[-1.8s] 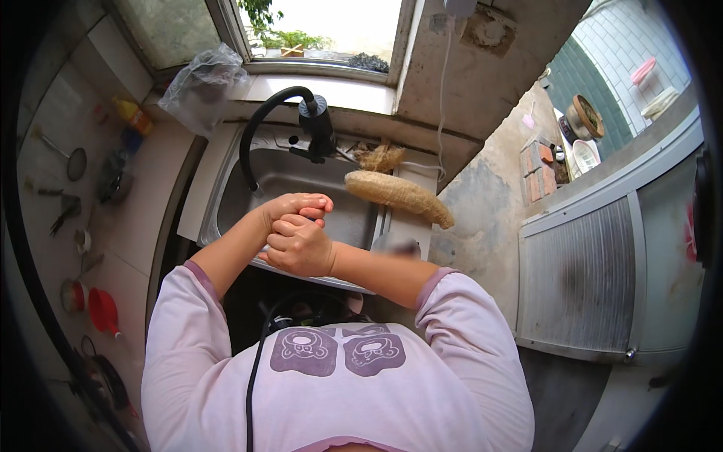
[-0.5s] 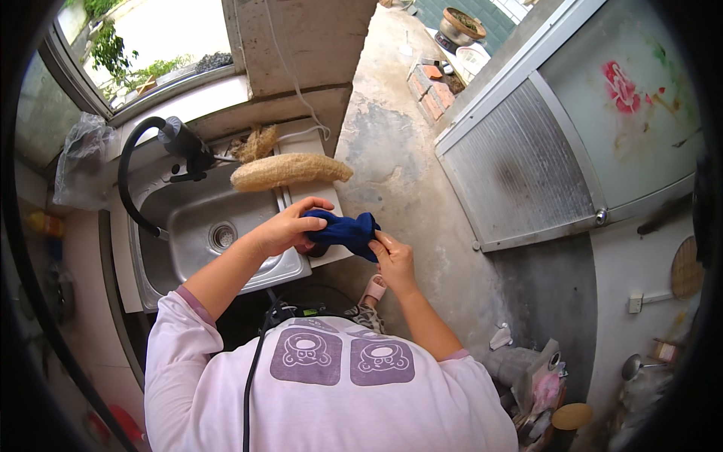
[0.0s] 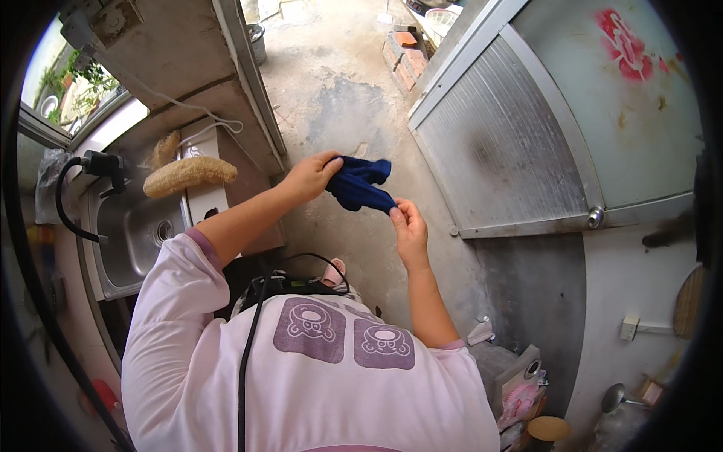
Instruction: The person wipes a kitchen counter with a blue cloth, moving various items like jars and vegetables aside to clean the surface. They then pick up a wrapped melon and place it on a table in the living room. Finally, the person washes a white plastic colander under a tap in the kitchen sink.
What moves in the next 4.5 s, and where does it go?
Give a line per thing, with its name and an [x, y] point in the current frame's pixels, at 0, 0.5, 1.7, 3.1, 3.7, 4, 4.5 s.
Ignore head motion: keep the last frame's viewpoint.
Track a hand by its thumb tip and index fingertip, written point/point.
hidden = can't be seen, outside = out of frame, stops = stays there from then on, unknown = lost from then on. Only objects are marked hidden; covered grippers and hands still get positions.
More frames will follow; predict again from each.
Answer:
blue cloth: [360, 184] [381, 82] [414, 14] outside outside outside outside
left hand: [340, 162]/[342, 161] [365, 50]/[388, 59] [273, 88]/[273, 93] outside outside outside outside
right hand: [389, 209]/[393, 210] [390, 103]/[378, 112] [412, 8]/[406, 9] outside outside outside outside

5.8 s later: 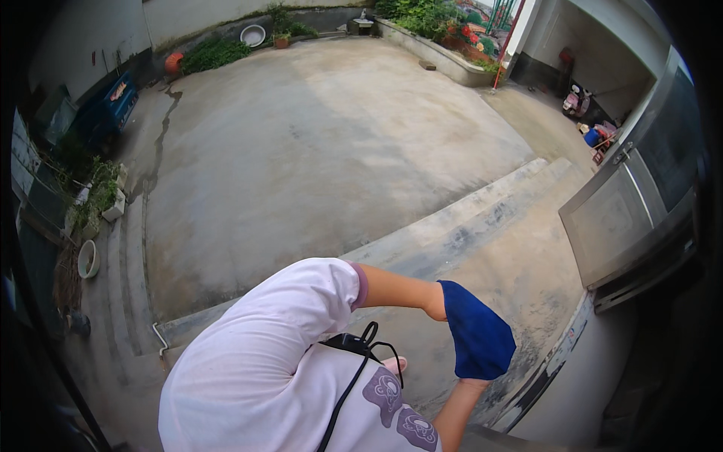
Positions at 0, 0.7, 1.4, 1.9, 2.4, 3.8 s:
blue cloth: [478, 332] [598, 306] [623, 345] [620, 388] [634, 407] hidden
left hand: [460, 328]/[472, 325] [392, 278]/[386, 282] [527, 257]/[523, 258] [557, 288]/[553, 289] [600, 335]/[598, 336] [612, 421]/[611, 421]
right hand: [464, 334]/[485, 320] [612, 293]/[614, 284] [623, 339]/[625, 339] [624, 399]/[627, 392] [634, 405]/[635, 406] unknown

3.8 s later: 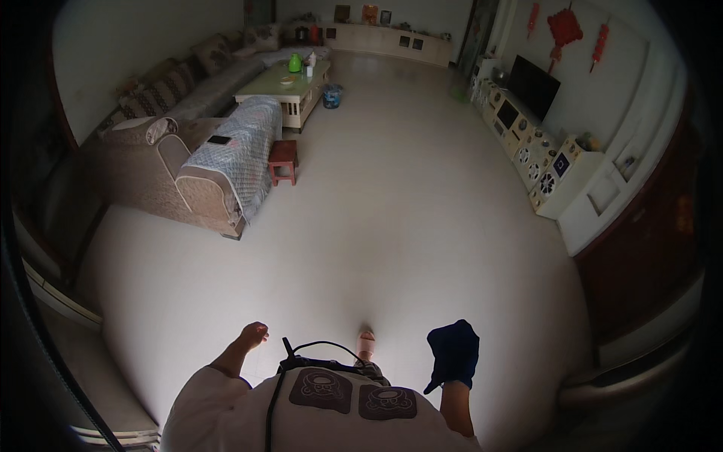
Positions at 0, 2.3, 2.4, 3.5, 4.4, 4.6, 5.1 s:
blue cloth: [453, 353] [422, 76] [421, 75] [395, 51] [381, 38] [380, 37] [374, 31]
left hand: [264, 330]/[266, 333] [354, 97]/[354, 99] [353, 97]/[353, 99] [341, 73]/[341, 75] [339, 66]/[338, 67] stops
right hand: [451, 346]/[450, 344] [421, 75]/[421, 74] [420, 75]/[420, 74] [396, 50]/[395, 49] [380, 38]/[380, 38] [380, 37]/[380, 36] [372, 31]/[372, 31]

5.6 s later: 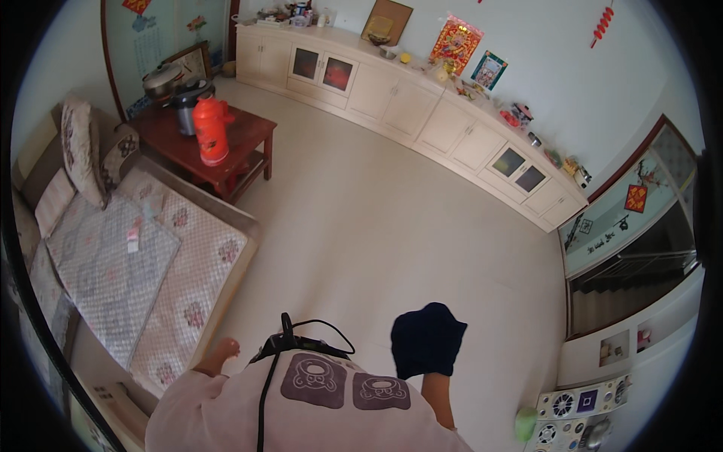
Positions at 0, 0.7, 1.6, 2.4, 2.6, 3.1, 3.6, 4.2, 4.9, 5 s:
blue cloth: [427, 340] [421, 170] [386, 85] [362, 51] [368, 37] [342, 48] [318, 43] [305, 42] [328, 42] [328, 43]
left hand: [240, 352]/[238, 352] [249, 247]/[250, 253] [289, 121]/[290, 123] [286, 107]/[287, 111] [284, 89]/[284, 92] [277, 95]/[275, 100] [278, 88]/[279, 92] [254, 79]/[254, 81] [254, 74]/[254, 77] [255, 72]/[255, 75]
right hand: [424, 326]/[428, 326] [417, 162]/[417, 154] [384, 81]/[384, 80] [359, 48]/[361, 48] [363, 35]/[365, 34] [334, 50]/[335, 46] [311, 45]/[310, 41] [297, 45]/[295, 42] [324, 43]/[324, 41] [323, 43]/[323, 40]

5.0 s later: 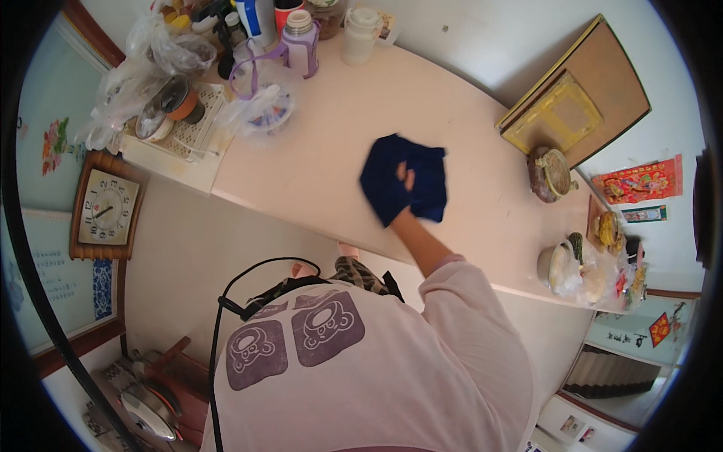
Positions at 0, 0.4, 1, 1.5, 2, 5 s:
blue cloth: [403, 179] [360, 149] [389, 124] [416, 76] [412, 63] [416, 135]
left hand: [237, 321]/[240, 322] [237, 310]/[241, 310] [253, 312]/[257, 313] [256, 320]/[261, 322] [268, 333]/[273, 334] unknown
right hand: [386, 173]/[382, 157] [334, 179]/[326, 163] [349, 165]/[343, 149] [372, 104]/[375, 88] [381, 61]/[377, 48] [403, 147]/[409, 127]

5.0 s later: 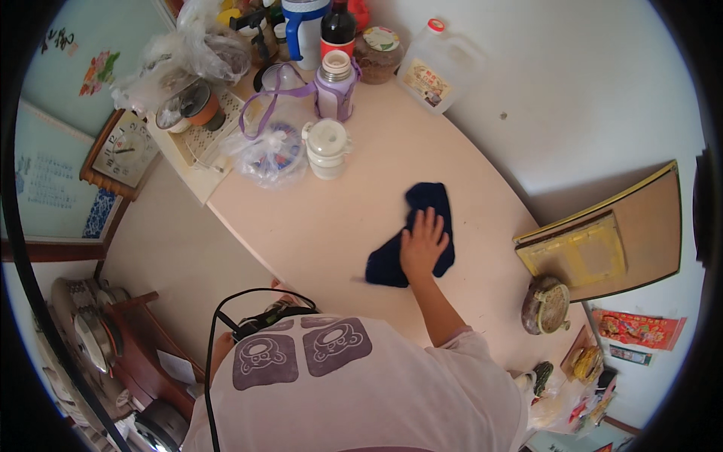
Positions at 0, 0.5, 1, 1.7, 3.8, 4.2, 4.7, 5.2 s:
blue cloth: [413, 237] [443, 182] [428, 248] [428, 248] [345, 282] [429, 334] [358, 255] [460, 258]
small white lidded jar: [327, 149] [327, 149] [327, 149] [393, 101] [397, 84] stops
right hand: [408, 229]/[423, 210] [428, 168]/[438, 152] [377, 188]/[400, 155] [391, 102]/[403, 66] [326, 285]/[331, 264] [421, 317]/[440, 310] [326, 248]/[325, 228] [422, 232]/[437, 217]

